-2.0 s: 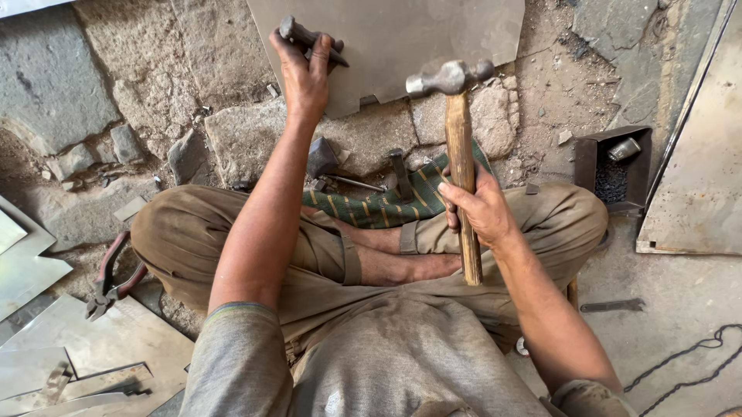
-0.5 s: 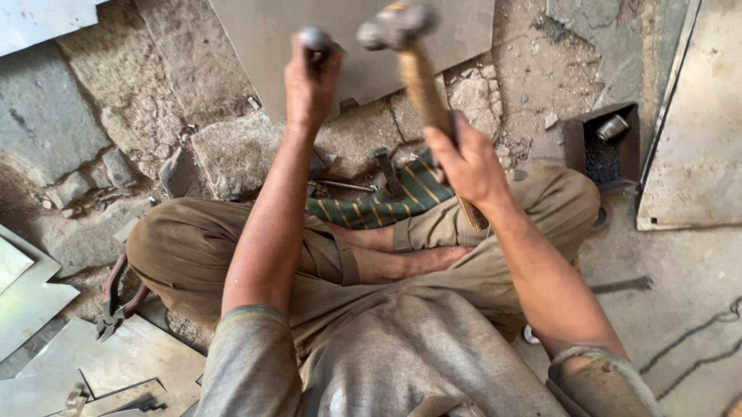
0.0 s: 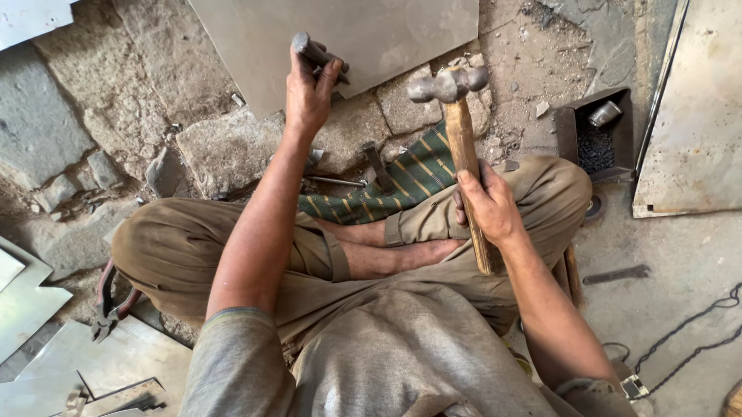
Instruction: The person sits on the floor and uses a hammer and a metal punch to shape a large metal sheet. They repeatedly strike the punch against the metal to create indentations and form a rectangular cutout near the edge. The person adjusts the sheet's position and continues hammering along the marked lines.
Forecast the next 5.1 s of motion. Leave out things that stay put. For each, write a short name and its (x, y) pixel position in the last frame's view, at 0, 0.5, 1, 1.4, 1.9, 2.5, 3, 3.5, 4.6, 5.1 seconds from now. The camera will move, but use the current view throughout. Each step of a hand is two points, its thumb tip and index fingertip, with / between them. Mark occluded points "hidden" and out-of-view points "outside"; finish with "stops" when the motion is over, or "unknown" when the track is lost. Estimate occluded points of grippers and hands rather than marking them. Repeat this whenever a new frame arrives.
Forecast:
ball-peen hammer with wooden handle: (463, 151) (502, 124) (499, 168) (506, 205) (509, 203) (479, 197) (437, 169) (419, 123) outside (489, 128)
large notched metal sheet: (342, 35) (342, 35) (342, 35) outside outside (187, 37) stops
thick round-headed steel chisel: (318, 56) (341, 61) (351, 61) (408, 64) (400, 68) (250, 58) (277, 52) (305, 63) (320, 4) (300, 88)
left hand: (331, 60)/(318, 45) (356, 78)/(352, 62) (355, 75)/(353, 58) (394, 65)/(387, 64) (383, 64)/(383, 45) (269, 60)/(250, 45) (296, 57)/(269, 39) (325, 64)/(302, 49) (342, 15)/outside (318, 103)/(310, 85)
right hand: (466, 171)/(459, 176) (474, 182)/(465, 149) (492, 172)/(476, 184) (495, 197)/(476, 210) (499, 188)/(481, 203) (481, 183)/(469, 197) (441, 180)/(434, 185) (420, 166)/(410, 137) (449, 106)/(442, 89) (489, 151)/(513, 143)

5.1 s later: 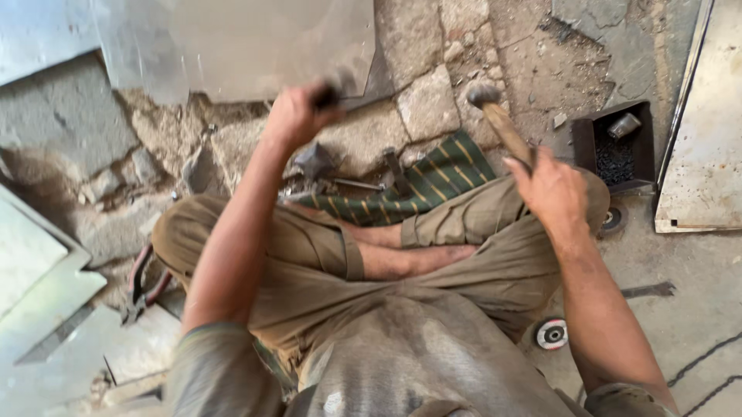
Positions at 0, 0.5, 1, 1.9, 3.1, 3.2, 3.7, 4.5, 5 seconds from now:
ball-peen hammer with wooden handle: (510, 137) (518, 171) (518, 171) (518, 171) (545, 155) (548, 153) (447, 183) (427, 205) (543, 264)
large notched metal sheet: (238, 46) (256, 60) (308, 53) (353, 44) (340, 32) stops
thick round-headed steel chisel: (326, 95) (98, 77) (197, 78) (264, 92) (293, 189) hidden hidden hidden hidden
thin steel punch: (358, 184) (358, 184) (358, 184) (358, 184) (368, 155) (319, 124) (304, 97) (311, 108) (504, 129)
small dark metal block: (311, 160) (311, 155) (417, 169) stops
left hand: (342, 110)/(335, 92) (130, 69)/(101, 75) (184, 52)/(183, 53) (273, 78)/(269, 77) (353, 165)/(349, 160) (310, 119)/(326, 127) (310, 97)/(294, 90) (316, 116)/(316, 110) (514, 142)/(514, 139)
right hand: (508, 160)/(533, 153) (335, 169)/(323, 139) (330, 182)/(340, 176) (330, 142)/(337, 112) (537, 161)/(532, 143) (516, 201)/(509, 181) (441, 227)/(450, 213) (450, 219)/(446, 230) (538, 284)/(512, 289)

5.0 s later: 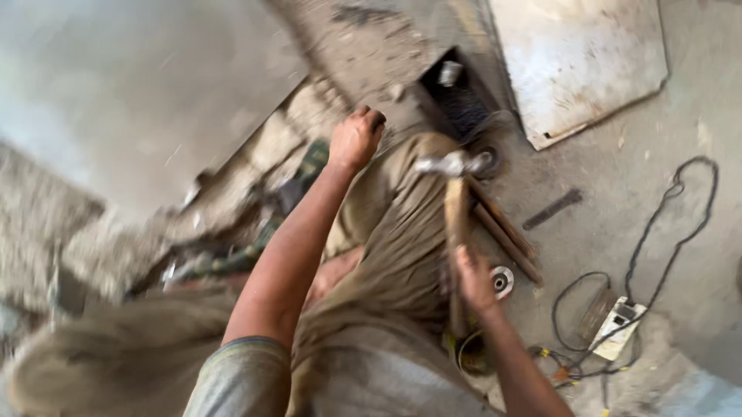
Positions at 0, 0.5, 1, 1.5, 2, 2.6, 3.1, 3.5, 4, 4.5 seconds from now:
ball-peen hammer with wooden handle: (457, 226) (452, 243) (455, 215) (295, 220) (223, 218) (190, 219) (208, 187) (262, 208) (296, 207) (288, 224)
large notched metal sheet: (139, 87) (139, 87) (139, 87) (139, 87) (139, 87) (169, 91) (169, 93) (146, 132) (167, 141) (143, 154)
thin steel punch: (377, 120) (422, 148) (156, 196) (145, 194) (140, 209) (95, 208) (88, 203) (56, 244) (86, 250) (106, 227)
left hand: (384, 130)/(384, 126) (399, 152)/(399, 141) (133, 193)/(116, 183) (153, 175)/(141, 168) (169, 196)/(163, 187) (135, 195)/(128, 197) (124, 188)/(115, 191) (93, 220)/(93, 219) (116, 233)/(120, 236) (105, 212)/(107, 208)
right hand: (461, 245)/(446, 258) (462, 262)/(444, 275) (457, 221)/(443, 241) (329, 239)/(330, 238) (260, 232)/(282, 225) (254, 242)/(270, 233) (256, 208)/(276, 194) (291, 210)/(304, 221) (322, 202)/(329, 218) (314, 220)/(322, 236)

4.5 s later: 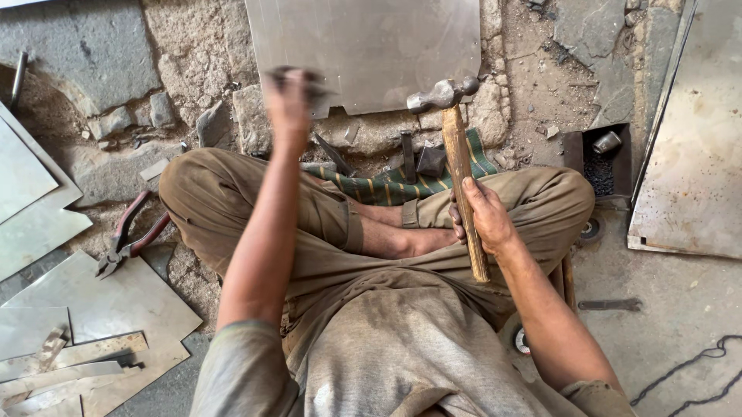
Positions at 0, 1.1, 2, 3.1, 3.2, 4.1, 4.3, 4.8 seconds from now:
ball-peen hammer with wooden handle: (460, 168) (437, 152) (401, 115) (487, 164) (486, 164) (590, 125) (631, 201) (455, 150)
large notched metal sheet: (365, 52) (365, 52) (370, 17) (335, 46) (335, 46) (326, 55) (326, 55) (327, 44)
thin steel punch: (301, 83) (351, 90) (298, 87) (258, 107) (256, 107) (359, 85) (370, 87) (323, 119)
left hand: (298, 73)/(297, 71) (361, 87)/(359, 82) (315, 79)/(314, 94) (274, 100)/(278, 108) (274, 99)/(277, 108) (367, 87)/(362, 85) (376, 93)/(374, 85) (336, 106)/(337, 121)
right hand: (470, 180)/(455, 199) (449, 174)/(447, 185) (412, 142)/(424, 144) (495, 174)/(477, 190) (493, 174)/(477, 190) (561, 199)/(525, 188) (562, 204)/(545, 184) (460, 177)/(454, 186)

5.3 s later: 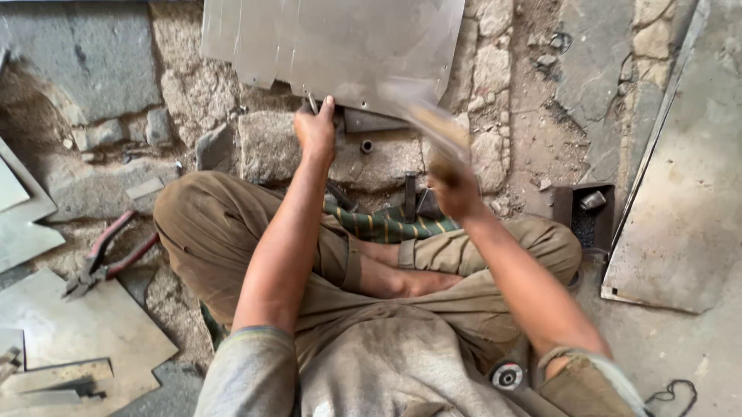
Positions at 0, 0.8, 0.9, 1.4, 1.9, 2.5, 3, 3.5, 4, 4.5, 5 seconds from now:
ball-peen hammer with wooden handle: (441, 133) (474, 186) (472, 185) (468, 189) (636, 204) (476, 166) (627, 232) (435, 159) (457, 201) (478, 244) (491, 263)
large notched metal sheet: (334, 49) (292, 64) (292, 65) (297, 60) (297, 60) (297, 60) (298, 36) (299, 26) (531, 61) (524, 47) (520, 59)
thin steel punch: (313, 104) (263, 108) (263, 111) (348, 112) (368, 112) (318, 114) (316, 95) (299, 90) (517, 203) (324, 54) outside
left hand: (329, 99)/(325, 108) (282, 105)/(285, 114) (281, 108)/(281, 114) (354, 99)/(346, 101) (382, 113)/(373, 106) (328, 107)/(328, 104) (343, 91)/(327, 94) (327, 77)/(310, 81) (567, 199)/(566, 215) (362, 48)/(357, 54) (388, 5)/(382, 17)
right hand: (416, 164)/(423, 146) (484, 194)/(464, 211) (483, 193)/(463, 210) (482, 202)/(461, 218) (634, 237)/(574, 225) (484, 197)/(470, 201) (539, 216)/(514, 181) (445, 172)/(450, 181) (497, 240)/(477, 214) (506, 206)/(502, 208) (545, 222)/(547, 230)

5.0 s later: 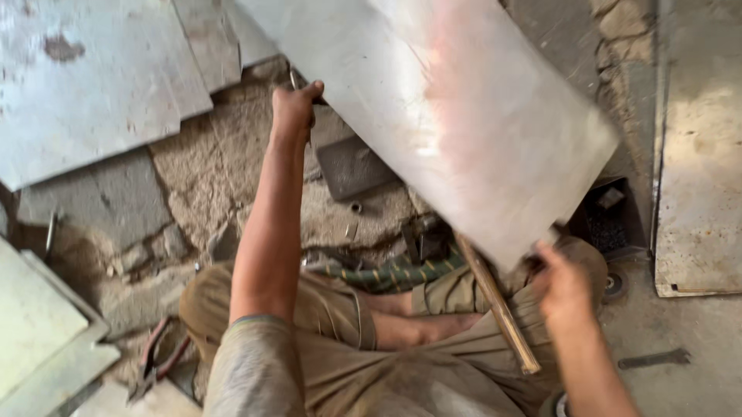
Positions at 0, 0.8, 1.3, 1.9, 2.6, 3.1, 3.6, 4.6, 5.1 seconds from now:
ball-peen hammer with wooden handle: (493, 299) (475, 268) (464, 267) (462, 286) (482, 273) (472, 249) (556, 238) (627, 281) (477, 200)
large notched metal sheet: (446, 104) (333, 143) (327, 170) stops
thin steel punch: (294, 81) (271, 203) (348, 226) (383, 262) stops
flat rectangular steel chisel: (410, 241) (410, 241) (410, 241) (371, 221) (349, 156) (351, 153) (355, 159) (361, 156) (353, 158)
left hand: (319, 92)/(318, 102) (290, 192)/(289, 197) (376, 246)/(367, 232) (369, 217)/(372, 211) (355, 158)/(351, 149) (361, 162)/(357, 153) (365, 171)/(359, 161) (371, 171)/(366, 160) (365, 167)/(361, 156)
right hand: (539, 245)/(545, 253) (458, 263)/(476, 241) (456, 267)/(469, 246) (451, 286)/(451, 288) (471, 303)/(476, 285) (461, 281)/(467, 265) (525, 273)/(526, 254) (607, 287)/(585, 273) (477, 236)/(478, 233)

